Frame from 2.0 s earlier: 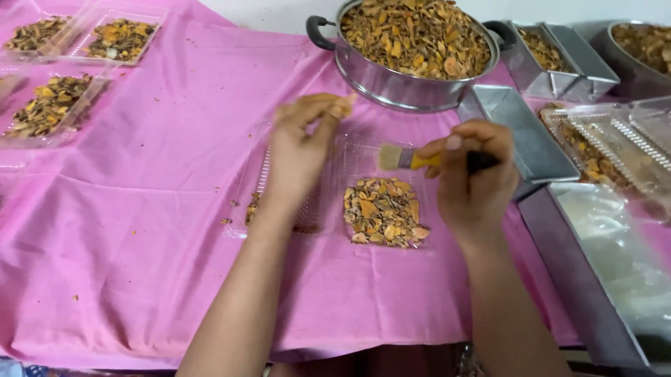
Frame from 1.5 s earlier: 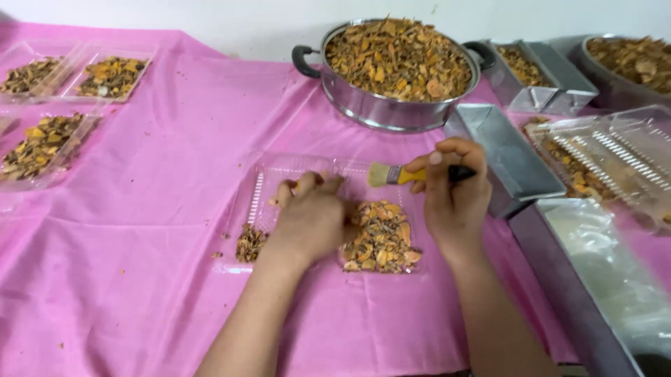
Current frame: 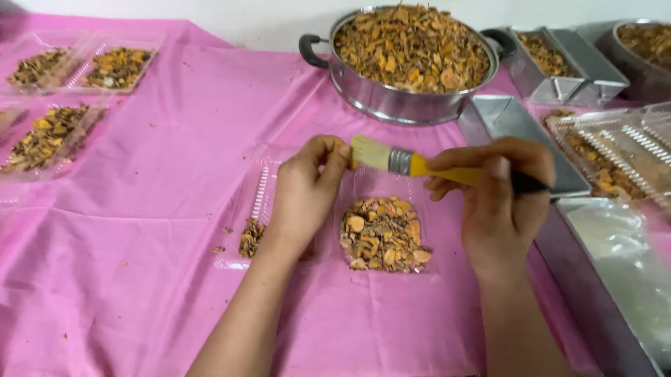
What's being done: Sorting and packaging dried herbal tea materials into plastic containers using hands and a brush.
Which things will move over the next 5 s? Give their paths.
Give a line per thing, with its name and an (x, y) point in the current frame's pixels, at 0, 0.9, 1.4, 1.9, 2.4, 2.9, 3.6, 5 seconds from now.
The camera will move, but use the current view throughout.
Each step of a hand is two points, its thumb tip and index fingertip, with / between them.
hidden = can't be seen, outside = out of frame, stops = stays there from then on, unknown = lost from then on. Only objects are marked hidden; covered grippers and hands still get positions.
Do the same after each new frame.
yellow-handled brush: (440, 169) (446, 169) (445, 195) (433, 189) (435, 185) (454, 187) (461, 196) (453, 190)
thin orange dried slice: hidden hidden (361, 166) (316, 180) hidden hidden hidden hidden
tan dried herb piece: hidden hidden hidden hidden (369, 199) (376, 191) (378, 189) (361, 194)
left hand: (345, 152)/(348, 158) (360, 224)/(364, 225) (353, 171)/(356, 175) (321, 196)/(318, 197) (370, 205)/(359, 206) (371, 195)/(371, 192) (371, 190)/(376, 186) (354, 200)/(356, 202)
right hand: (500, 160)/(496, 154) (477, 143)/(475, 145) (469, 194)/(465, 188) (456, 170)/(452, 170) (459, 162)/(454, 163) (494, 173)/(487, 168) (492, 184)/(458, 184) (491, 171)/(489, 167)

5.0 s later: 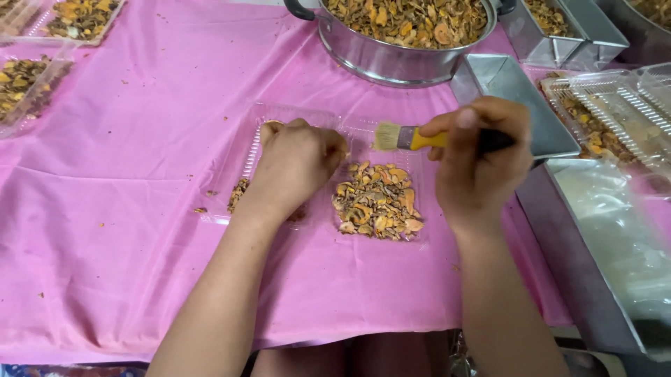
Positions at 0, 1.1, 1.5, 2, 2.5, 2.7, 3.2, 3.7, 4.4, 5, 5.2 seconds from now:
yellow-handled brush: (435, 138) (405, 157) (398, 155) (433, 142) (406, 151) (433, 143) (469, 146) (449, 151) (449, 142) stops
round orange dried slice: hidden hidden hidden (367, 173) (370, 168) (371, 167) (358, 136) (340, 126) (302, 125) stops
small pale dried slice: hidden hidden hidden hidden hidden hidden hidden hidden hidden (378, 166) (369, 151)
left hand: (338, 159)/(340, 162) (373, 195)/(363, 174) (373, 185)/(355, 172) (355, 156)/(338, 171) (367, 176)/(359, 174) (361, 168)/(357, 165) (342, 136)/(351, 134) (350, 122)/(357, 117) (376, 185)/(357, 188) (371, 166)/(374, 154) (363, 152)/(370, 148)
right hand: (474, 114)/(474, 113) (415, 114)/(415, 113) (406, 115)/(405, 115) (445, 102)/(442, 100) (414, 109)/(413, 108) (447, 102)/(443, 101) (510, 132)/(465, 132) (517, 128)/(494, 128) (488, 108)/(471, 115) (500, 104)/(481, 116) (495, 105)/(475, 117)

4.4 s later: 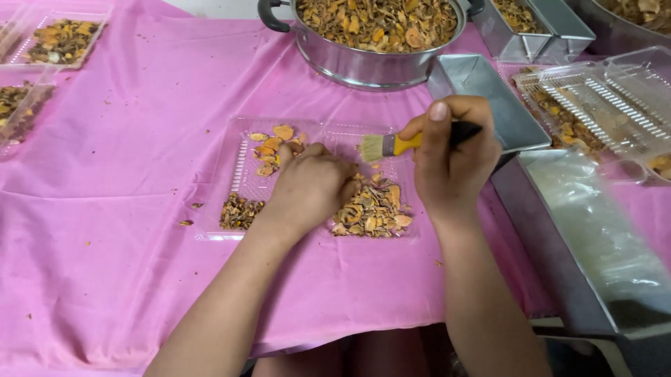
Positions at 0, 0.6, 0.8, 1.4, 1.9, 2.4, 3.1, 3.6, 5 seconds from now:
yellow-handled brush: (413, 140) (415, 139) (414, 140) (380, 154) (416, 141) (404, 143) (396, 145) (398, 142) (455, 175)
small pale dried slice: hidden (358, 168) (348, 155) (325, 136) (337, 129) hidden hidden hidden hidden
left hand: (357, 187)/(339, 191) (350, 169)/(353, 157) (341, 156)/(349, 152) (320, 129)/(332, 122) (325, 127)/(336, 122) (289, 133)/(286, 135) (348, 175)/(344, 174) (366, 211)/(359, 188) (335, 160)/(336, 156)
right hand: (443, 107)/(433, 114) (455, 103)/(441, 114) (451, 103)/(437, 116) (401, 151)/(393, 150) (444, 123)/(435, 125) (425, 112)/(426, 119) (415, 103)/(403, 124) (417, 100)/(407, 123) (501, 166)/(499, 165)

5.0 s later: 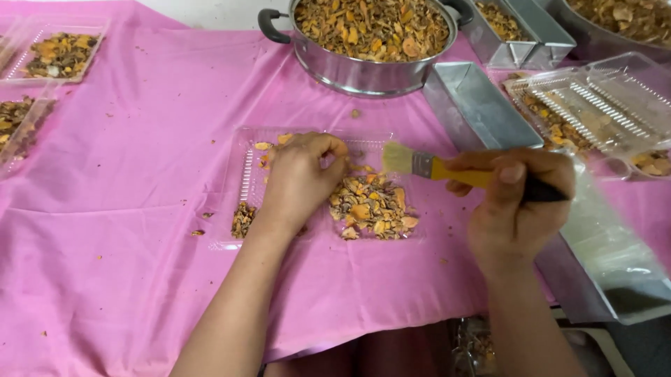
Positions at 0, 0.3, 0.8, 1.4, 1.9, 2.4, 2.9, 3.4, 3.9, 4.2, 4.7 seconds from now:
yellow-handled brush: (467, 175) (459, 105) (450, 91) (473, 80) (407, 123) (414, 126) (414, 131) (419, 138) (446, 122) (426, 126) (407, 157)
curved brown dried slice: (355, 113) (355, 113) (352, 105) (348, 94) (331, 99) hidden hidden hidden hidden hidden hidden
large orange dried slice: (360, 212) (360, 212) (360, 212) (360, 212) (360, 212) (360, 212) (356, 172) (353, 126) (349, 121) (350, 125) (344, 123)
left hand: (343, 164)/(344, 160) (355, 178)/(353, 159) (350, 109)/(350, 109) (344, 95)/(348, 89) (322, 101)/(334, 85) (340, 178)/(333, 172) (360, 186)/(353, 189) (340, 129)/(330, 147) (343, 123)/(354, 126) (342, 124)/(359, 126) (341, 117)/(351, 116)
right hand: (511, 165)/(507, 164) (494, 71)/(485, 76) (502, 70)/(483, 80) (543, 76)/(515, 75) (431, 130)/(411, 128) (435, 102)/(425, 114) (439, 104)/(424, 119) (438, 125)/(429, 129) (511, 98)/(489, 108) (472, 107)/(457, 111) (434, 125)/(417, 141)

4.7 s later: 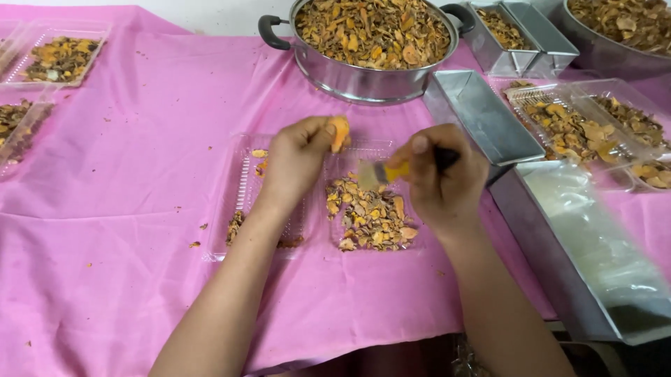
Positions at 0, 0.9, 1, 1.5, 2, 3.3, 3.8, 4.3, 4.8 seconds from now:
yellow-handled brush: (401, 169) (412, 142) (412, 147) (413, 141) (408, 151) (421, 159) (403, 152) stops
large orange dried slice: (339, 132) (259, 160) stops
dark-edged dried herb piece: hidden hidden hidden (355, 161) (357, 165) (338, 134) hidden hidden hidden
left hand: (337, 126)/(347, 124) (343, 203)/(333, 187) (342, 200)/(336, 190) (354, 178)/(358, 162) (360, 178)/(363, 165) (336, 128)/(343, 120) (284, 141)/(279, 145) (344, 194)/(341, 192) (339, 188)/(340, 187)
right hand: (428, 137)/(412, 152) (444, 116)/(419, 134) (442, 118)/(420, 134) (438, 117)/(422, 135) (430, 119)/(418, 137) (458, 139)/(429, 151) (430, 129)/(416, 144) (424, 123)/(408, 141) (418, 123)/(404, 140)

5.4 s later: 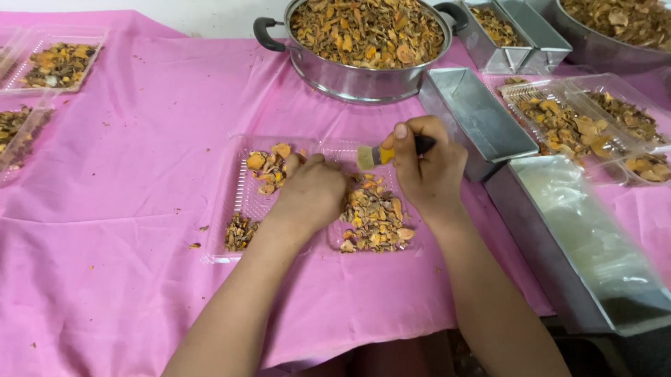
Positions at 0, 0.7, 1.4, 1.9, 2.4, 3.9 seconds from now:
yellow-handled brush: (391, 153) (395, 146) (391, 151) (403, 142) (399, 143) (436, 161)
small dried herb piece: hidden (351, 161) (335, 140) hidden hidden hidden
yellow-brown dried slice: hidden hidden hidden hidden (355, 164) (346, 129)
left hand: (343, 195)/(340, 195) (350, 172)/(353, 162) (336, 141)/(337, 125) (343, 190)/(339, 176) (355, 175)/(354, 168) (347, 138)/(347, 114)
right hand: (402, 121)/(393, 139) (415, 121)/(405, 134) (418, 145)/(411, 146) (416, 122)/(410, 133) (410, 125)/(405, 136) (467, 167)/(461, 157)

